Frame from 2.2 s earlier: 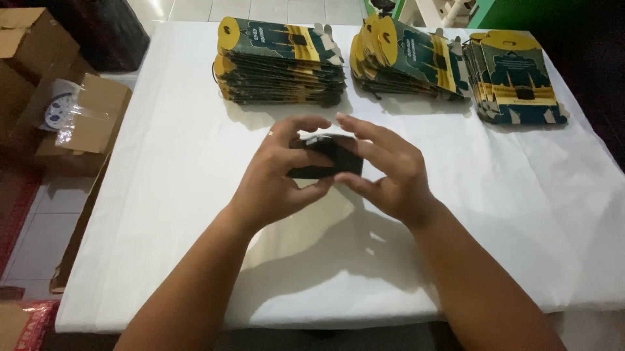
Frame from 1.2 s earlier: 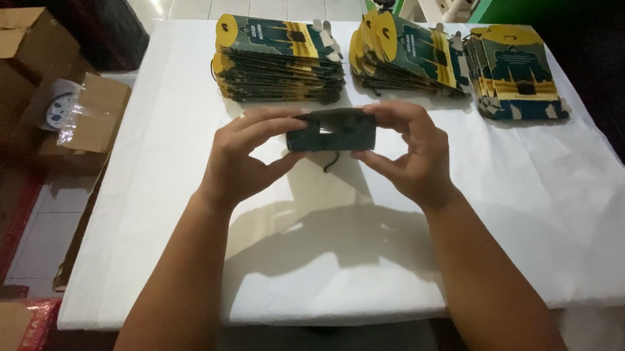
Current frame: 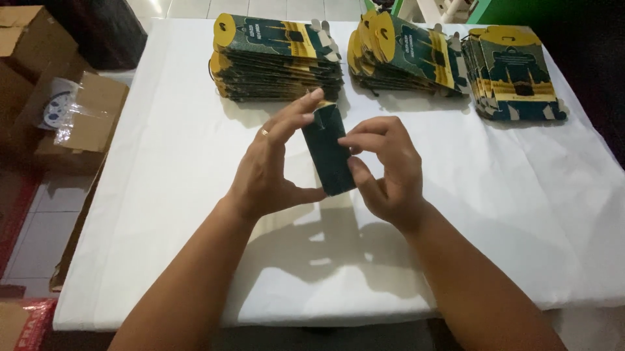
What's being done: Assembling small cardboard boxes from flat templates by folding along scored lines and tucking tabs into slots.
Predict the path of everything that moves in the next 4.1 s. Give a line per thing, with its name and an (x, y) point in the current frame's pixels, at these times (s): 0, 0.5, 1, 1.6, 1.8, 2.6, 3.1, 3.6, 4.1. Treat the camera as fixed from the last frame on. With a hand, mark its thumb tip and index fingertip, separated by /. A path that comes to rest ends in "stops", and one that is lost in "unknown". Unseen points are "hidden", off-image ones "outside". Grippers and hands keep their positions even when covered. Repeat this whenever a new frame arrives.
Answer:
green and yellow cardboard gift box: (328, 148) (330, 150) (347, 150) (338, 143) (336, 144) (329, 147) (336, 151) (334, 150) (345, 92)
left hand: (341, 186)/(313, 120) (334, 187)/(319, 135) (339, 189)/(338, 174) (333, 178)/(323, 158) (330, 173)/(323, 153) (329, 178)/(305, 134) (335, 185)/(319, 143) (333, 177)/(320, 138) (311, 137)/(286, 99)
right hand: (356, 157)/(345, 143) (356, 157)/(349, 146) (379, 142)/(373, 129) (344, 159)/(362, 122) (354, 149)/(362, 119) (337, 173)/(359, 125) (338, 187)/(357, 139) (338, 180)/(355, 138) (380, 112)/(391, 85)

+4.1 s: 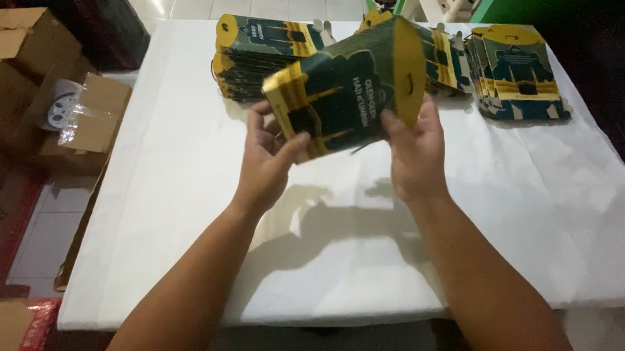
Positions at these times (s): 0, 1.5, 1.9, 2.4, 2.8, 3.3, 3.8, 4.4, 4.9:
green and yellow cardboard gift box: (347, 93) (327, 161) (328, 152) (327, 146) (322, 148) (320, 144) (326, 152) stops
left hand: (313, 138)/(288, 99) (339, 192)/(311, 117) (325, 162)/(312, 154) (314, 148)/(307, 144) (319, 145)/(310, 138) (307, 138)/(300, 129) (312, 152)/(303, 109) (311, 151)/(308, 137) (316, 150)/(302, 149)
right hand: (382, 112)/(393, 85) (361, 179)/(341, 143) (353, 146)/(352, 140) (351, 144)/(351, 136) (350, 148)/(348, 131) (356, 140)/(357, 118) (345, 156)/(360, 113) (347, 154)/(362, 132) (344, 151)/(359, 139)

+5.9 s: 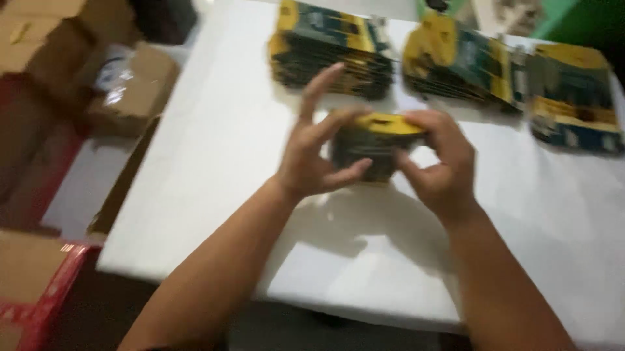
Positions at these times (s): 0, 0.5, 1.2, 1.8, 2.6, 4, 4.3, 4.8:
green and yellow cardboard gift box: (373, 146) (98, 78) hidden hidden hidden hidden hidden hidden
green and yellow cardboard gift box: (581, 98) hidden hidden (571, 95) (565, 53) (358, 113) (353, 120) (351, 129)
left hand: (370, 159)/(367, 112) (80, 97)/(26, 75) (123, 89)/(55, 44) (357, 171)/(361, 143) (355, 149)/(359, 110) (347, 132)/(335, 102) (357, 168)/(333, 75) (356, 166)/(330, 90)
right hand: (396, 146)/(405, 120) (373, 169)/(373, 149) (355, 168)/(356, 137) (546, 121)/(560, 122) (624, 68)/(620, 48) (375, 134)/(386, 99) (381, 158)/(372, 95) (373, 153)/(438, 83)

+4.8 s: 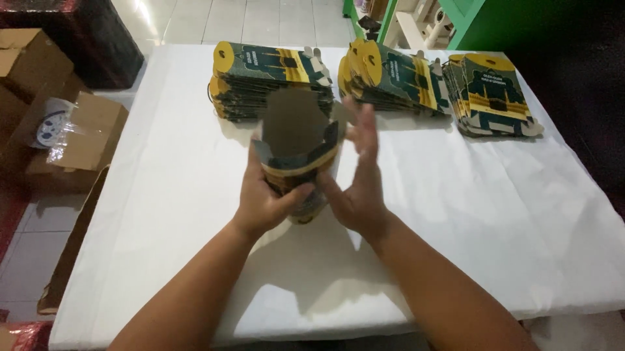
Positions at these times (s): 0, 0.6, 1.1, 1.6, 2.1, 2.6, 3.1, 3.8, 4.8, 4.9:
green and yellow cardboard gift box: (301, 156) (312, 162) (311, 162) (311, 164) (306, 151) (310, 155) (314, 154) (317, 155) (314, 162) (314, 161)
left hand: (313, 189)/(277, 123) (299, 183)/(289, 159) (290, 167)/(301, 165) (285, 162)/(292, 160) (289, 154)/(298, 144) (307, 174)/(308, 163) (310, 181)/(314, 177) (279, 162)/(248, 99) (320, 188)/(332, 172) (321, 188)/(330, 170)
right hand: (322, 177)/(364, 108) (320, 174)/(320, 149) (322, 170)/(311, 166) (343, 170)/(329, 164) (320, 192)/(317, 168) (318, 177)/(320, 161) (315, 183)/(315, 177) (333, 166)/(352, 147) (313, 188)/(324, 174) (313, 190)/(326, 176)

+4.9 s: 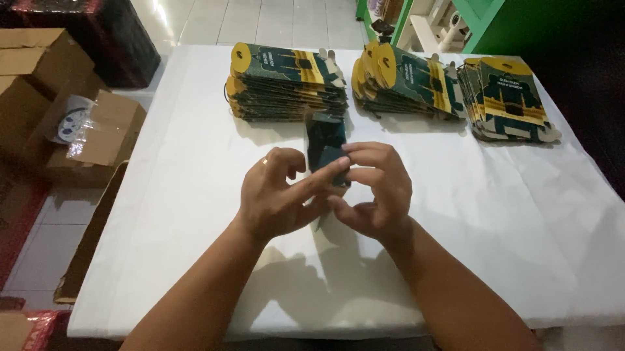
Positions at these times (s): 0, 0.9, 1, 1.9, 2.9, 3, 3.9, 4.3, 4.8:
green and yellow cardboard gift box: (327, 161) (321, 156) (320, 157) (333, 153) (339, 160) (339, 160) (330, 153) (324, 162) (313, 158)
left hand: (333, 188)/(344, 169) (318, 186)/(321, 177) (318, 186)/(319, 178) (311, 171)/(301, 153) (324, 182)/(310, 180) (324, 183)/(311, 180) (314, 168)/(317, 149) (321, 174)/(325, 159) (326, 170)/(315, 160)
right hand: (325, 189)/(339, 176) (326, 181)/(321, 177) (324, 182)/(320, 175) (354, 152)/(358, 157) (334, 163)/(341, 167) (335, 163)/(343, 170) (362, 161)/(335, 132) (338, 168)/(330, 149) (325, 179)/(329, 140)

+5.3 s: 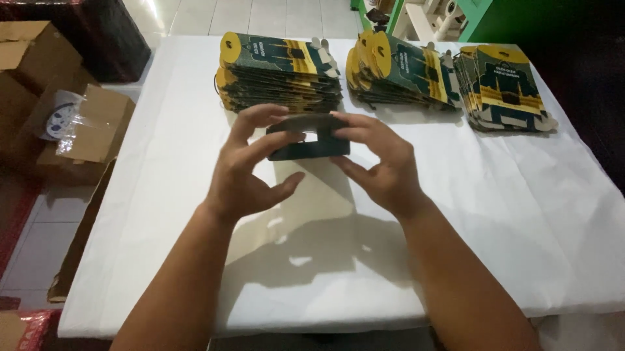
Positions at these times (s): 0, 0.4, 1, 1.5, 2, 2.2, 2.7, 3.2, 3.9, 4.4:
green and yellow cardboard gift box: (309, 139) (312, 140) (314, 141) (334, 170) (314, 149) (324, 157) (324, 152) (313, 152) (319, 157) (316, 97)
left hand: (307, 173)/(305, 139) (286, 154)/(286, 134) (327, 194)/(311, 140) (327, 204)/(335, 178) (319, 188)/(306, 158) (321, 195)/(320, 169) (325, 190)/(317, 160) (317, 177)/(296, 127) (324, 188)/(307, 143) (278, 133)/(267, 104)
right hand: (330, 160)/(335, 135) (335, 159)/(350, 122) (304, 195)/(323, 143) (355, 152)/(351, 130) (326, 184)/(331, 118) (322, 174)/(337, 131) (324, 172)/(337, 120) (334, 177)/(338, 119) (329, 184)/(331, 148) (352, 124)/(422, 77)

